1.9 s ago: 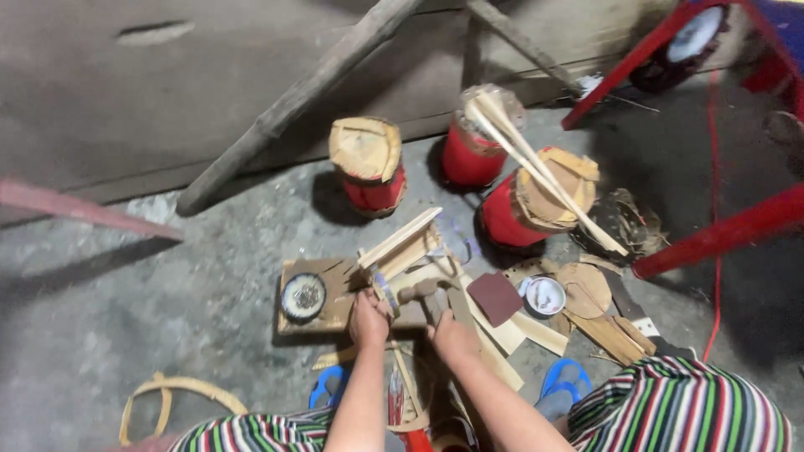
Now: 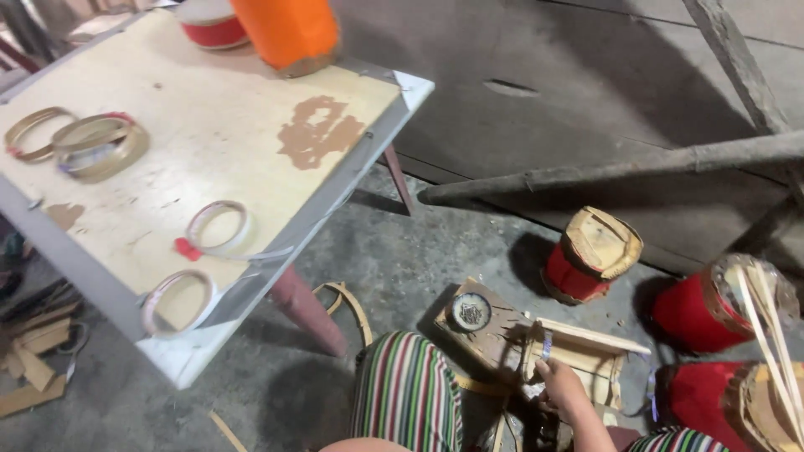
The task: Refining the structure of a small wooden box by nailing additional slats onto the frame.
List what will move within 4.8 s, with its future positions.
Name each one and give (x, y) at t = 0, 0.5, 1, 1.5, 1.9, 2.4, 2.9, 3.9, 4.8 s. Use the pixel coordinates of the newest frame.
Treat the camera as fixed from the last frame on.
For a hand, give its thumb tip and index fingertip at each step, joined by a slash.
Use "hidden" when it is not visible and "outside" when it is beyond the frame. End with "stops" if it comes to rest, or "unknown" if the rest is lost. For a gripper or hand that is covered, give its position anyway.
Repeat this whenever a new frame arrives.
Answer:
wooden slat frame with hoops: (583, 367) (585, 361) (576, 346) (591, 334) (575, 316) stops
wooden-handled hammer: hidden hidden hidden (563, 423) (563, 423) (563, 423) (566, 396) (554, 353) (553, 349)
right hand: (540, 364)/(541, 362) (541, 360)/(543, 361) (535, 344)/(532, 348) (549, 339)/(552, 350) (536, 324)/(543, 331) (556, 343)/(570, 347) (546, 392)/(559, 393) (532, 357)/(542, 357) (528, 355)/(546, 354)

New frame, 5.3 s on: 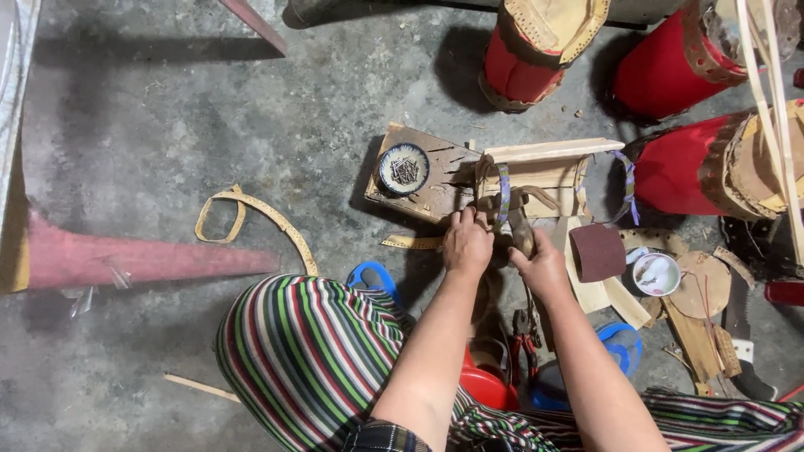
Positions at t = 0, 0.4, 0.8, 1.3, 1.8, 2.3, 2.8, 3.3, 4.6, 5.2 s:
wooden slat frame with hoops: (543, 183) (538, 185) (539, 187) (537, 184) (545, 190) (540, 196) (532, 187) (517, 184) (525, 187) (529, 188)
wooden-handled hammer: (528, 254) (543, 246) (545, 272) (526, 322) (566, 367) stops
left hand: (486, 238)/(477, 223) (486, 238)/(477, 212) (490, 240)/(479, 212) (481, 231)/(478, 215) (465, 191)/(464, 187) (511, 181)/(509, 160) (498, 199)/(490, 190) (481, 207)/(466, 189) (492, 215)/(481, 190) (498, 209)/(480, 183)
right hand: (511, 247)/(524, 239) (524, 242)/(539, 233) (528, 274)/(547, 265) (517, 312)/(532, 301) (491, 234)/(498, 236) (543, 239)/(552, 238) (555, 213)/(568, 199) (567, 223)/(565, 214) (513, 239)/(508, 242) (512, 276)/(526, 264)

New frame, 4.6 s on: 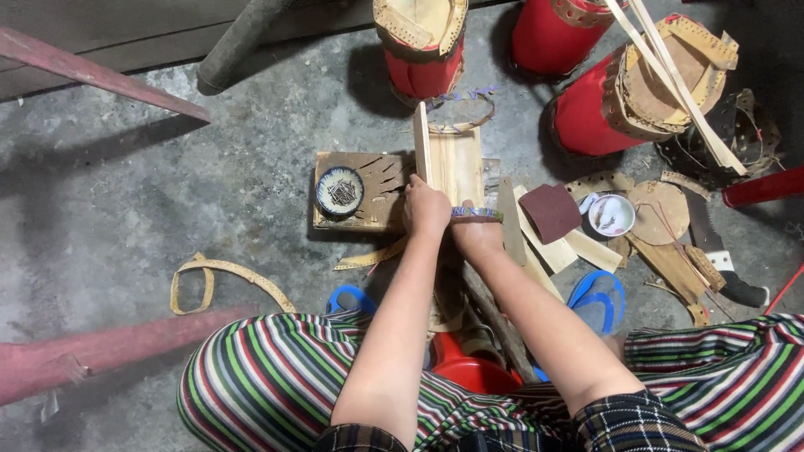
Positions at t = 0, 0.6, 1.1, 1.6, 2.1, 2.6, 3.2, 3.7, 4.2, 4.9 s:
right hand: (464, 214)/(461, 219) (471, 249)/(480, 233) (467, 233)/(471, 221) (469, 228)/(467, 220) (465, 227)/(467, 221) (463, 217)/(464, 225) (464, 220)/(465, 222) (464, 234)/(467, 224) stops

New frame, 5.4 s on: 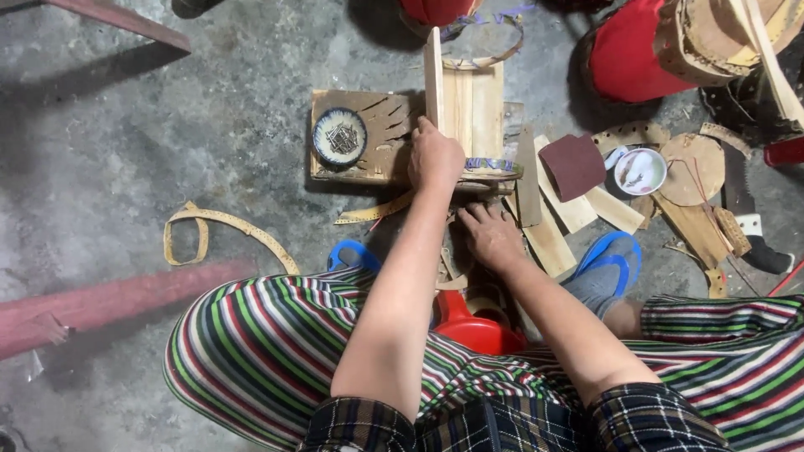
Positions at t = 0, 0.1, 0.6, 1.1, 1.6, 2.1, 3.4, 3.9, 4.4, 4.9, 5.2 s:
left hand: (439, 145)/(421, 123) (438, 145)/(422, 123) (439, 148)/(423, 125) (439, 147)/(420, 122) (454, 147)/(421, 124) (466, 144)/(426, 129) (423, 169)/(425, 167) (485, 210)/(479, 205) (487, 191)/(487, 192) (491, 180)/(482, 192) (489, 180)/(483, 193)
right hand: (471, 239)/(463, 213) (476, 239)/(464, 222) (455, 210)/(455, 218) (440, 216)/(441, 219) (497, 192)/(498, 193) (501, 176)/(501, 175) (497, 183)/(496, 193) (490, 181)/(503, 191) (493, 177)/(503, 186) (494, 179)/(501, 186) (502, 184)/(505, 180)

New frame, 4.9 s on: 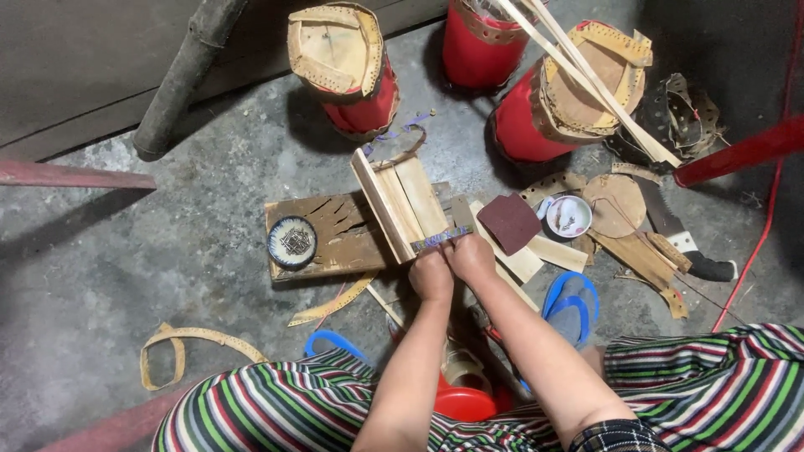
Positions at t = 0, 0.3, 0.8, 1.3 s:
wooden slat frame with hoops: (406, 201) (406, 196) (402, 201) (390, 203)
right hand: (445, 246)/(454, 250) (451, 251)/(453, 246) (469, 317)/(482, 299) (466, 306)/(468, 305)

